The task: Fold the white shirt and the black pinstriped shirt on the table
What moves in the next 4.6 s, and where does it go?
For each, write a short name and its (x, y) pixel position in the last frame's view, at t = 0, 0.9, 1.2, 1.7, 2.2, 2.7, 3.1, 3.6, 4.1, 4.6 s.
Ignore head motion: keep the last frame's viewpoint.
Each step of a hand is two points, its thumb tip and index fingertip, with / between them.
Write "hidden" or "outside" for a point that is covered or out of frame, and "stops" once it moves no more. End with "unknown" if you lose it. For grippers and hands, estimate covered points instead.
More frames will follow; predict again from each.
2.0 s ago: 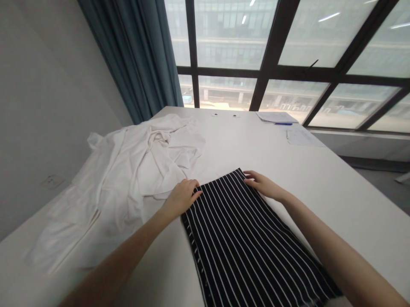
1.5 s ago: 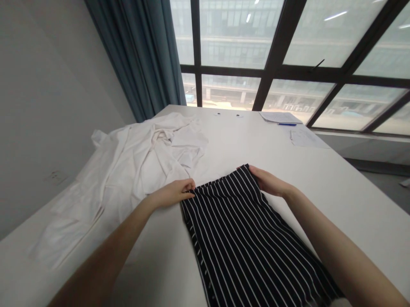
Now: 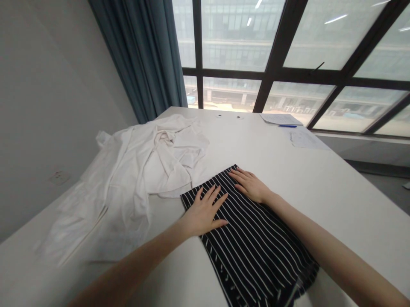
black pinstriped shirt: (247, 235) (246, 223) (240, 220) (240, 217) (243, 211) stops
left hand: (229, 223)/(228, 196) (229, 210)/(225, 196) (228, 182)/(230, 173) (230, 186)/(228, 171) (226, 184)/(220, 168) (237, 250)/(245, 224) (234, 237)/(240, 230) (236, 243)/(242, 235) (233, 243)/(235, 238) (232, 255)/(244, 240)
right hand: (235, 186)/(228, 174) (248, 201)/(238, 186) (244, 196)/(235, 183) (246, 189)/(244, 177) (270, 185)/(272, 174) (263, 239)/(253, 216) (281, 236)/(273, 236) (293, 251)/(289, 255) (276, 248)/(284, 266) (269, 238)/(263, 237)

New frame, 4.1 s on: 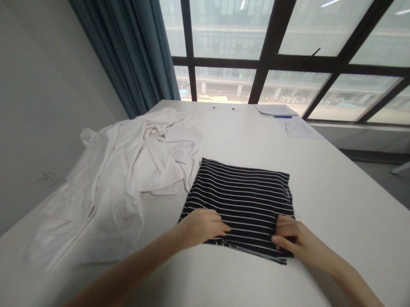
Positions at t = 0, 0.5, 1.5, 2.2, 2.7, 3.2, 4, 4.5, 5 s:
left hand: (228, 236)/(230, 231) (227, 247)/(240, 233) (192, 221)/(197, 209) (182, 215)/(181, 219) (188, 225)/(189, 218) (189, 226)/(185, 225) (172, 229)/(183, 229) (174, 229)/(188, 228) (179, 225)/(190, 226)
right hand: (270, 239)/(279, 255) (264, 230)/(258, 229) (280, 233)/(270, 218) (251, 254)/(243, 233) (259, 247)/(250, 242) (256, 252)/(250, 251) (254, 255)/(250, 257) (260, 257)/(257, 268) (256, 255)/(253, 255)

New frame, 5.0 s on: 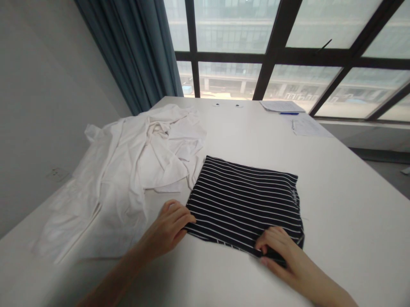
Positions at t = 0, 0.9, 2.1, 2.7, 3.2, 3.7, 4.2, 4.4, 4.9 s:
black pinstriped shirt: (246, 205) (247, 205) (244, 206) (246, 215) (249, 222) stops
left hand: (183, 223)/(194, 224) (192, 225)/(189, 230) (234, 245)/(235, 208) (223, 258)/(230, 212) (218, 210)/(223, 199) (220, 219)/(221, 191) (220, 220)/(222, 192) (218, 216)/(221, 193) (235, 182)/(236, 168)
right hand: (262, 255)/(258, 255) (269, 241)/(262, 242) (255, 208)/(249, 190) (275, 214)/(274, 194) (242, 193)/(235, 187) (231, 187)/(228, 172) (262, 188)/(261, 175) (271, 190)/(269, 177) (255, 202)/(249, 186)

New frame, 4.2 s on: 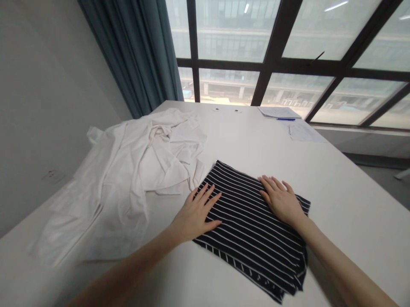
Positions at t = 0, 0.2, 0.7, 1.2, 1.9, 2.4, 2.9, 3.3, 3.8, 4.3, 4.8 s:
black pinstriped shirt: (248, 224) (248, 224) (248, 226) (248, 225) (247, 226) (248, 227) (249, 228) (249, 229) (250, 229) (245, 236) (244, 232)
left hand: (220, 222)/(222, 195) (218, 218)/(221, 195) (235, 185)/(236, 171) (230, 188)/(227, 170) (227, 233)/(230, 207) (227, 240)/(226, 204) (222, 242)/(222, 202) (215, 231)/(210, 203) (189, 208)/(185, 208) (210, 169)/(210, 172) (211, 174)/(212, 169)
right hand: (260, 191)/(259, 179) (269, 193)/(267, 180) (254, 205)/(248, 189) (272, 215)/(271, 195) (247, 258)/(237, 237) (251, 278)/(239, 236) (259, 295)/(246, 248) (269, 240)/(257, 229) (271, 197)/(263, 191) (285, 225)/(292, 233) (260, 171)/(258, 171)

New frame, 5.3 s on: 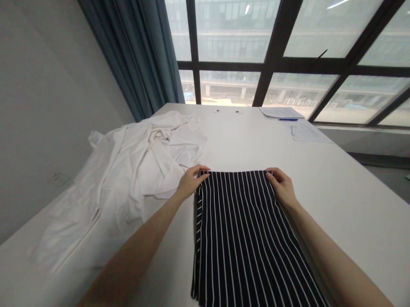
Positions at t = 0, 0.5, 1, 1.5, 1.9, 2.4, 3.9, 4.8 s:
black pinstriped shirt: (247, 236) (249, 234) (250, 236) (249, 235) (268, 226) (270, 227) (308, 224) (315, 219)
left hand: (209, 174)/(210, 171) (207, 172)/(205, 169) (211, 176)/(210, 169) (206, 171)/(207, 168) (209, 173)/(212, 173) (212, 182)/(217, 178) (253, 194)/(265, 186) (219, 210)/(226, 193)
right hand: (266, 174)/(265, 173) (270, 173)/(269, 171) (270, 173)/(270, 172) (265, 176)/(264, 168) (279, 167)/(280, 160) (259, 213)/(255, 194) (268, 226)/(258, 219) (281, 195)/(279, 183)

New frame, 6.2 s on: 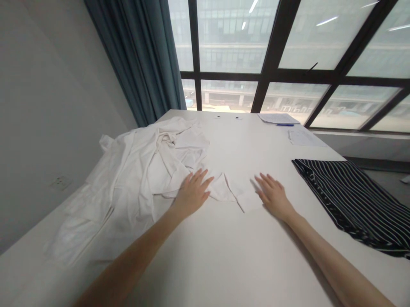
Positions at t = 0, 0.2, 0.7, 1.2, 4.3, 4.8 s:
white shirt: (163, 169) (164, 169) (179, 167) (186, 188) (208, 203) (205, 204)
left hand: (207, 189)/(211, 177) (169, 166)/(162, 156) (189, 172)/(193, 172) (192, 176)/(191, 165) (126, 163)/(132, 163) (138, 158)/(140, 152)
right hand: (263, 188)/(258, 178) (256, 191)/(251, 183) (257, 188)/(252, 182) (254, 201)/(247, 187) (264, 195)/(262, 184) (263, 193)/(261, 184)

